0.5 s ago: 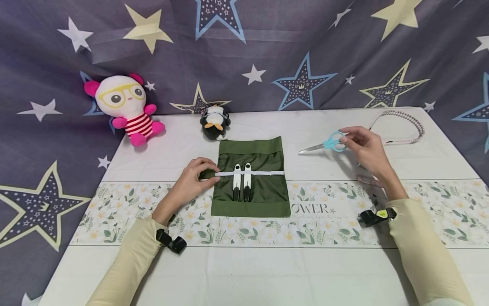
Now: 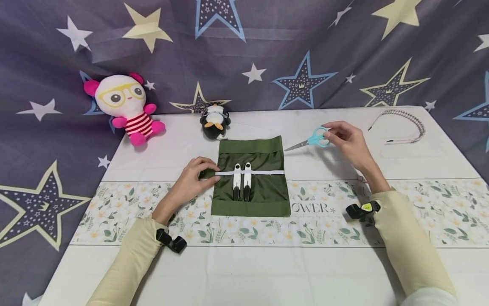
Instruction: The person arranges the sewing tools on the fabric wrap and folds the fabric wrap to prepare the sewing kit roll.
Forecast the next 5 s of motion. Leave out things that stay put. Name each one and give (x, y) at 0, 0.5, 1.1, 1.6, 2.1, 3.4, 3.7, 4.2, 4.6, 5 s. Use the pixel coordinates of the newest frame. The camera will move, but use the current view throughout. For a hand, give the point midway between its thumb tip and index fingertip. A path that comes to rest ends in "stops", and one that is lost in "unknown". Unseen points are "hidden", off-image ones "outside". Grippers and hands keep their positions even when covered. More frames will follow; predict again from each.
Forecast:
small blue-handled scissors: (310, 141) (295, 145) (281, 154) (272, 157) (268, 160) (264, 166) (264, 167) (263, 169) stops
right hand: (319, 131) (303, 132) (285, 137) (272, 139) (266, 142) (259, 148) (258, 150) (256, 153) stops

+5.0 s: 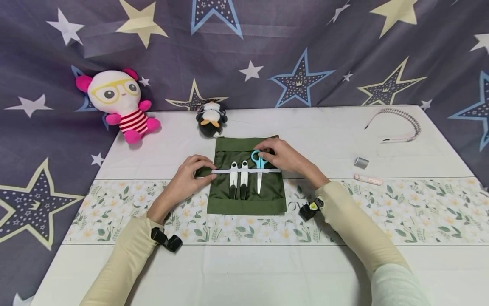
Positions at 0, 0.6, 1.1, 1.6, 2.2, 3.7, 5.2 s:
right hand: (252, 153) (251, 153) (251, 154) (252, 153) (261, 146) (350, 147) (374, 179)

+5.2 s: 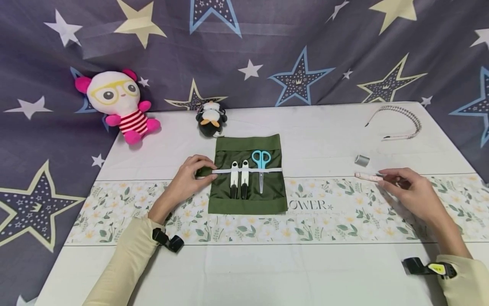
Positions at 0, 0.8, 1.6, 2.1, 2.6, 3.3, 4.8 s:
pale pink stick-shaped sewing tool: (369, 177) (369, 177) (371, 174) (364, 171) (350, 165) (325, 156) (283, 148)
right hand: (375, 177) (372, 179) (375, 173) (369, 169) (354, 162) (328, 152) (285, 143)

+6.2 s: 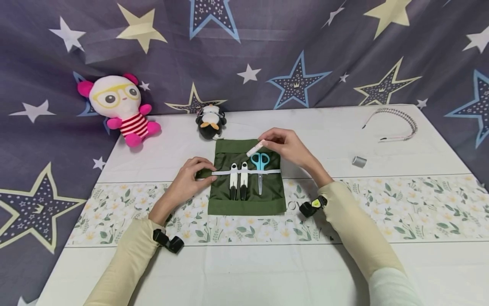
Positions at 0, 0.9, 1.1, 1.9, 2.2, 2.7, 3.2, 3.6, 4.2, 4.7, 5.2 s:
pale pink stick-shaped sewing tool: (256, 148) (237, 151) (234, 153) (225, 160) (224, 161) (224, 161) (223, 162) stops
right hand: (257, 141) (237, 143) (233, 145) (222, 153) (220, 155) (221, 155) (220, 156) (219, 153) (217, 155) stops

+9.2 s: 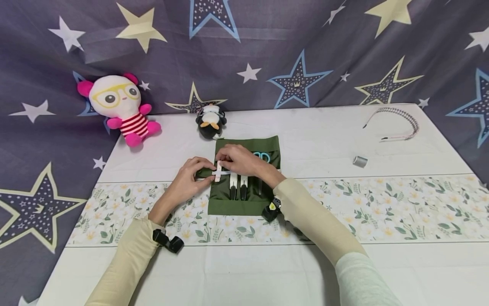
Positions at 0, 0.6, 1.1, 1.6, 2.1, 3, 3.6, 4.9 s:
left hand: (211, 173) (211, 173) (211, 173) (211, 173) (211, 173) (222, 166) (243, 168) (262, 171)
right hand: (213, 163) (213, 165) (213, 166) (214, 163) (230, 152) (302, 144) (340, 146) (358, 161)

